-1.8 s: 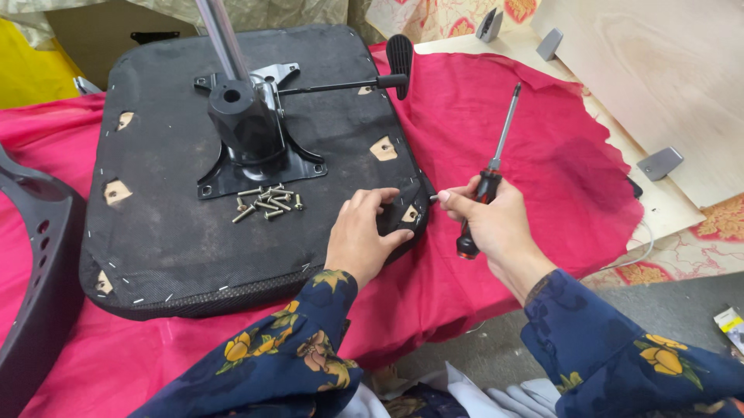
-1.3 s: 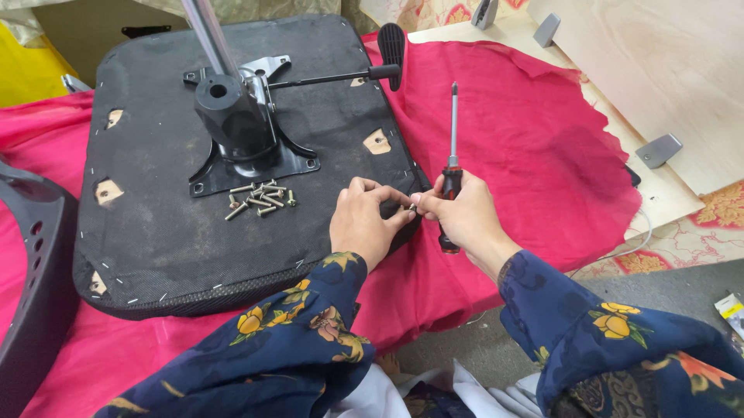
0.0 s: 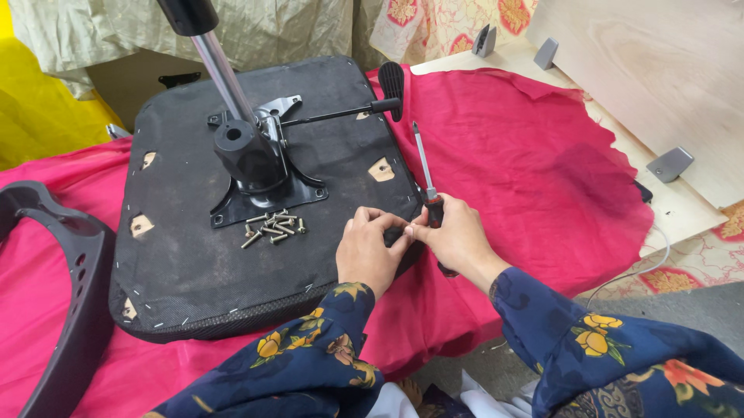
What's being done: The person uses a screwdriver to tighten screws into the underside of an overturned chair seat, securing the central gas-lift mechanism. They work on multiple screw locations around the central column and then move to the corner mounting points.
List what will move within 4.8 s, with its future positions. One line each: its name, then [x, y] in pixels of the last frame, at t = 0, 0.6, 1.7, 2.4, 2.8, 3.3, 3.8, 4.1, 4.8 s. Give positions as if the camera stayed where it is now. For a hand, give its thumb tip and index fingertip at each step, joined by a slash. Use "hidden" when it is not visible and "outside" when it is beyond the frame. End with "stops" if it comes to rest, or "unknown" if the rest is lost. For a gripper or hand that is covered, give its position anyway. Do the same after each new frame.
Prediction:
red and black screwdriver: [432, 199] [438, 208] [445, 197] [437, 201] [429, 200] [422, 199] [417, 196] [417, 190] [418, 178]
right hand: [410, 228]/[425, 221] [406, 227]/[429, 225] [445, 161]/[472, 134] [452, 150]/[445, 131] [436, 152]/[426, 129] [427, 137]/[411, 119] [426, 133]/[402, 116] [426, 129]/[400, 104] [415, 129]/[392, 104]

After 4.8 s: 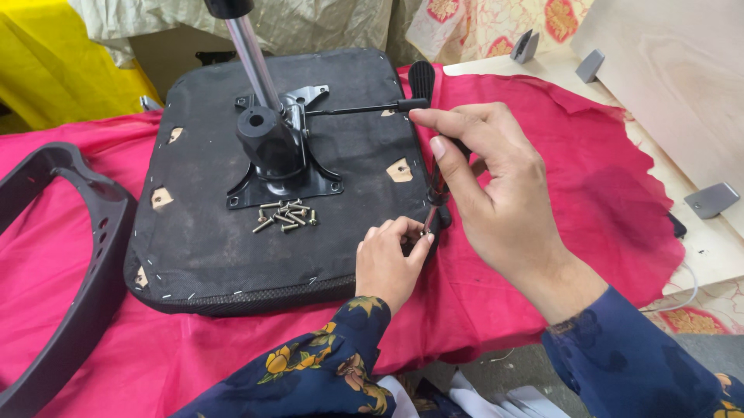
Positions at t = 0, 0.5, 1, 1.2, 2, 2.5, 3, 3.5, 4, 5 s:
red and black screwdriver: [437, 193] [419, 200] [436, 193] [442, 193] [454, 188] [458, 193] [459, 193] [463, 199] [464, 200] [459, 193]
right hand: [441, 141]/[420, 112] [415, 142]/[403, 119] [438, 140]/[420, 115] [446, 138]/[419, 112] [448, 148]/[416, 127] [444, 157]/[430, 127] [450, 152]/[429, 133] [459, 154]/[437, 134] [465, 157]/[437, 132] [455, 149]/[433, 127]

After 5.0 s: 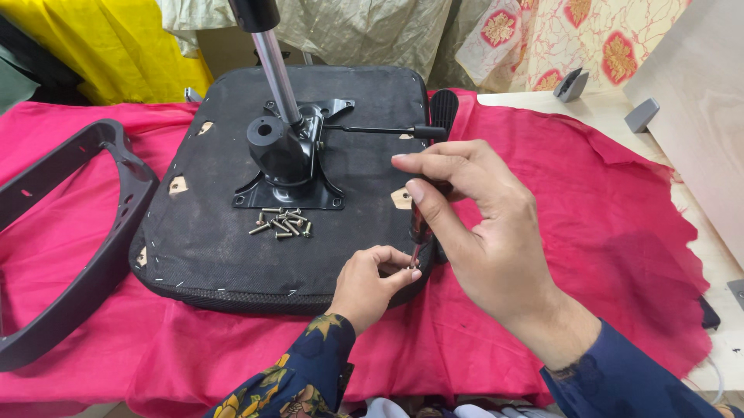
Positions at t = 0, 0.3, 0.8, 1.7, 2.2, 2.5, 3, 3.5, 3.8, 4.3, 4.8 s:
right hand: [419, 186]/[404, 160] [441, 180]/[415, 145] [432, 186]/[403, 152] [423, 181]/[407, 152] [434, 180]/[405, 146] [427, 177]/[414, 151] [415, 191]/[404, 166] [416, 184]/[398, 161] [434, 180]/[405, 147] [444, 184]/[413, 149] [455, 188]/[425, 147]

